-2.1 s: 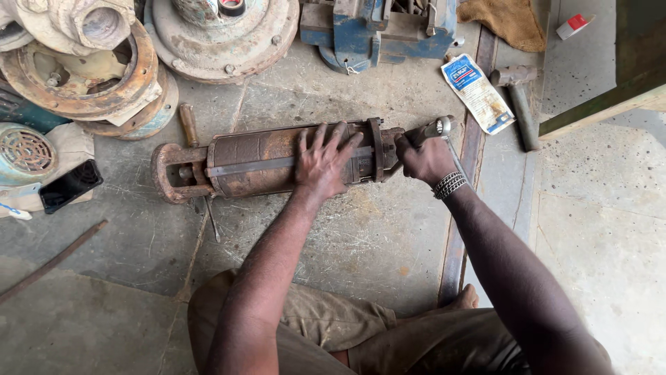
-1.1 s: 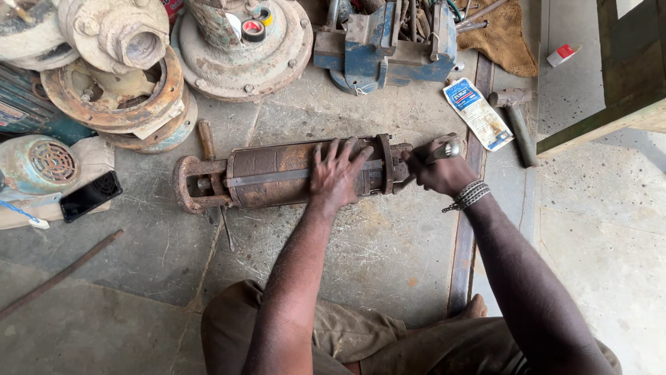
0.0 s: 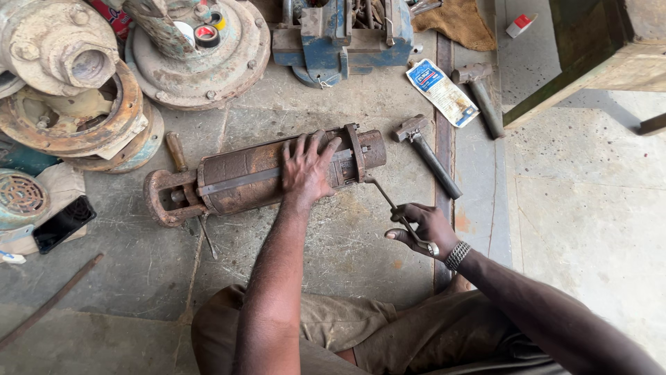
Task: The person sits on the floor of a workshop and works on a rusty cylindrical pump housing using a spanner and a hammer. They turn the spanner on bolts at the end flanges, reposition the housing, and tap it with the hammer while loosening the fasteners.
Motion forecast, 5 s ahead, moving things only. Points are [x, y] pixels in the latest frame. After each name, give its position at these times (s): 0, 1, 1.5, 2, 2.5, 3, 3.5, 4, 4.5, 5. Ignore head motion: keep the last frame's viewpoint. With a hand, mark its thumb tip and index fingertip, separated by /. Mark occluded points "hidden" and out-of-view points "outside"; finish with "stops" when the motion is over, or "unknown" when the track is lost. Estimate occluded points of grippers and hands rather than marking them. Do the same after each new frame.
rusty cylindrical pump housing: [264, 176] [269, 184] [265, 175] [269, 175] [267, 175] [270, 179] [270, 178] [271, 177] [269, 191] [266, 191]
offset ring spanner: [401, 216] [396, 135] [387, 131] [412, 144] [404, 212] [407, 174] [395, 133] [419, 141] [409, 199] [410, 206]
left hand: [335, 197]/[335, 136] [343, 209]/[345, 148] [336, 196]/[338, 136] [340, 200]/[339, 140] [339, 198]/[338, 137] [340, 201]/[342, 147] [342, 199]/[340, 137] [341, 198]/[331, 134] [344, 212]/[328, 163] [332, 211]/[311, 143]
right hand: [390, 233]/[396, 221] [394, 85]/[392, 108] [383, 97]/[402, 113] [416, 115]/[418, 136] [421, 222]/[412, 220] [413, 155]/[403, 153] [395, 103]/[409, 121] [427, 107]/[427, 123] [407, 185]/[412, 176] [395, 205]/[395, 208]

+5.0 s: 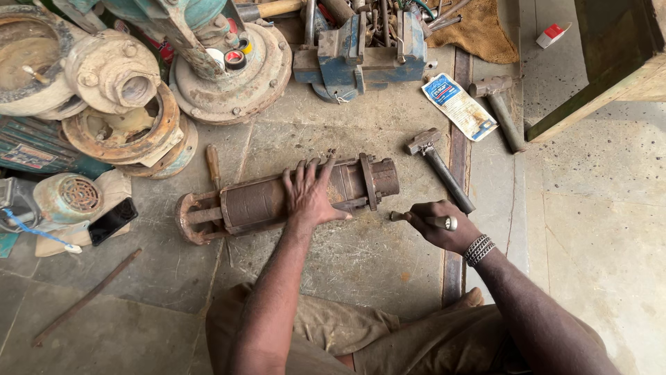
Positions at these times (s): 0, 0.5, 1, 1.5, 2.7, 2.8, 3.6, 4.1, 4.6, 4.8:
rusty cylindrical pump housing: [285, 199] [292, 218] [294, 220] stops
offset ring spanner: [423, 219] [431, 172] [406, 172] [374, 125] [378, 135] [380, 129] [384, 133] [391, 129] stops
left hand: [348, 221]/[328, 155] [360, 243]/[339, 187] [366, 244]/[346, 191] [362, 244]/[341, 193] [361, 249]/[339, 202] [360, 250]/[340, 202] [362, 254]/[345, 203] [364, 250]/[346, 200] stops
right hand: [407, 217]/[408, 220] [440, 175]/[436, 180] [406, 175]/[416, 188] [366, 121]/[389, 142] [374, 145]/[382, 162] [380, 142]/[389, 158] [393, 147]/[398, 133] [386, 185]/[382, 184] [379, 182]/[378, 182] [379, 182]/[377, 181]

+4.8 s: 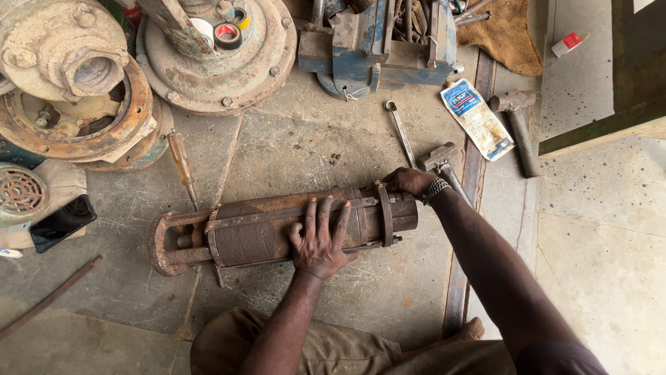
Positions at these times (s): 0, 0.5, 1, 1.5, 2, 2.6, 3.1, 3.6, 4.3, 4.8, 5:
rusty cylindrical pump housing: [283, 228] [297, 219] [291, 227] [278, 233] [276, 235] [278, 234] [280, 233] stops
offset ring spanner: [403, 136] [403, 136] [403, 133] [426, 154] [408, 163] [408, 169] [402, 135] [416, 128] [412, 161] [418, 191] [416, 190]
left hand: [359, 257]/[346, 205] [367, 252]/[354, 194] [364, 262]/[350, 205] [353, 262]/[340, 211] [351, 262]/[337, 212] [359, 259]/[343, 210] [359, 259]/[345, 210] [360, 259]/[342, 204] [357, 260]/[343, 211] stops
right hand: [378, 187]/[374, 184] [391, 169]/[394, 171] [396, 146]/[408, 134] [408, 159]/[411, 161] [395, 160]/[397, 159] [400, 161]/[403, 165] [390, 125]/[397, 137] [401, 118]/[409, 136] [406, 154]/[403, 167] [402, 178]/[402, 187] [408, 165]/[407, 177]

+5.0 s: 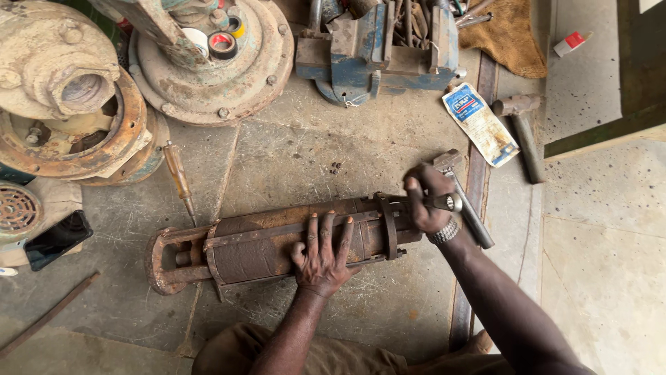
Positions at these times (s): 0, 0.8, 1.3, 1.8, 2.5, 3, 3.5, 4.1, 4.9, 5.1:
offset ring spanner: [419, 200] [395, 142] [399, 141] [391, 142] [395, 140] [425, 163] [408, 148] [398, 139] [387, 143] [391, 140]
left hand: [362, 268]/[348, 221] [360, 275]/[351, 227] [364, 269]/[353, 227] [363, 274]/[348, 227] [360, 270]/[342, 227] [361, 271]/[345, 226] [359, 271]/[350, 225] [359, 276]/[350, 226] [364, 274]/[359, 234] [364, 274]/[357, 228]
right hand: [411, 174]/[409, 185] [381, 129]/[393, 156] [382, 126]/[390, 141] [376, 132]/[383, 129] [374, 129]/[382, 127] [407, 155]/[409, 155] [397, 135]/[394, 137] [392, 109]/[396, 109] [376, 127]/[385, 125] [380, 130]/[387, 129]

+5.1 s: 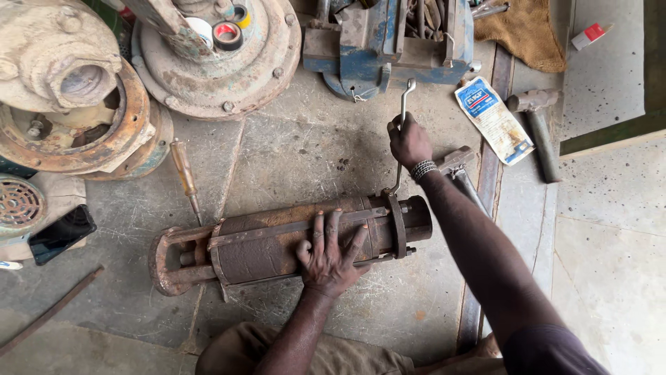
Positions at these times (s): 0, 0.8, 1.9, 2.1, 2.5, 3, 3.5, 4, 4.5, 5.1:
rusty cylindrical pump housing: [290, 242] [289, 241] [285, 237] [283, 235] [281, 237] [280, 238] [286, 235] [287, 232] [297, 209] [290, 209]
offset ring spanner: [401, 136] [385, 150] [385, 150] [385, 150] [385, 150] [385, 150] [385, 150] [385, 150] [385, 150] [378, 134]
hammer with shiny steel handle: [467, 187] [468, 190] [551, 200] [485, 220] [504, 205] [467, 226] [483, 222] [480, 207] [452, 221] [451, 254]
left hand: [369, 272]/[363, 225] [370, 266]/[358, 221] [362, 265]/[349, 215] [359, 265]/[345, 210] [355, 267]/[341, 212] [355, 262]/[342, 210] [360, 265]/[347, 210] [360, 262]/[345, 204] [373, 235]/[355, 164] [373, 232]/[349, 154]
right hand: [388, 125]/[395, 124] [444, 191]/[470, 167] [529, 179]/[529, 173] [464, 205]/[461, 203] [470, 200]/[464, 185] [428, 229]/[423, 211] [461, 206]/[464, 195] [451, 199]/[464, 180] [451, 186]/[461, 168] [379, 140]/[390, 131]

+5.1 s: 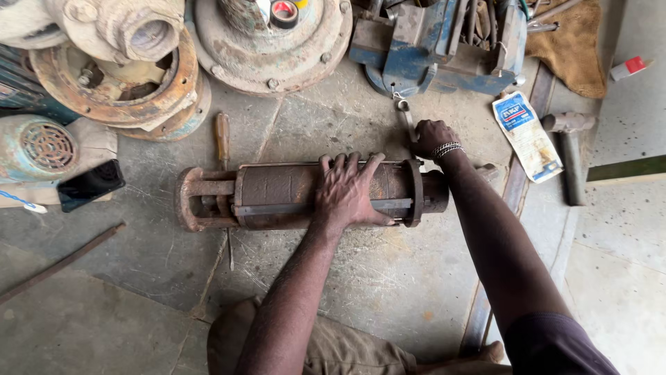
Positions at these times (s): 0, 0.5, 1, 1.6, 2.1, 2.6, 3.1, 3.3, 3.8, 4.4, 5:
offset ring spanner: [411, 133] [525, 142] [495, 172] [469, 163] [435, 97] [445, 99] [481, 152] [466, 180] [473, 173] [487, 143] [443, 92]
left hand: [389, 229]/[377, 149] [383, 221]/[372, 149] [381, 213]/[371, 145] [380, 215]/[371, 147] [379, 219]/[372, 147] [382, 218]/[370, 146] [384, 220]/[373, 151] [381, 220]/[372, 150] [382, 219]/[372, 147] [407, 225]/[392, 150] [418, 233]/[408, 158]
right hand: [406, 141]/[418, 133] [518, 131]/[520, 128] [504, 148]/[482, 162] [452, 135]/[444, 159] [429, 51]/[429, 72] [439, 58]/[443, 82] [486, 120]/[475, 131] [477, 160]/[464, 166] [495, 136]/[487, 142] [475, 89]/[492, 77] [450, 8]/outside

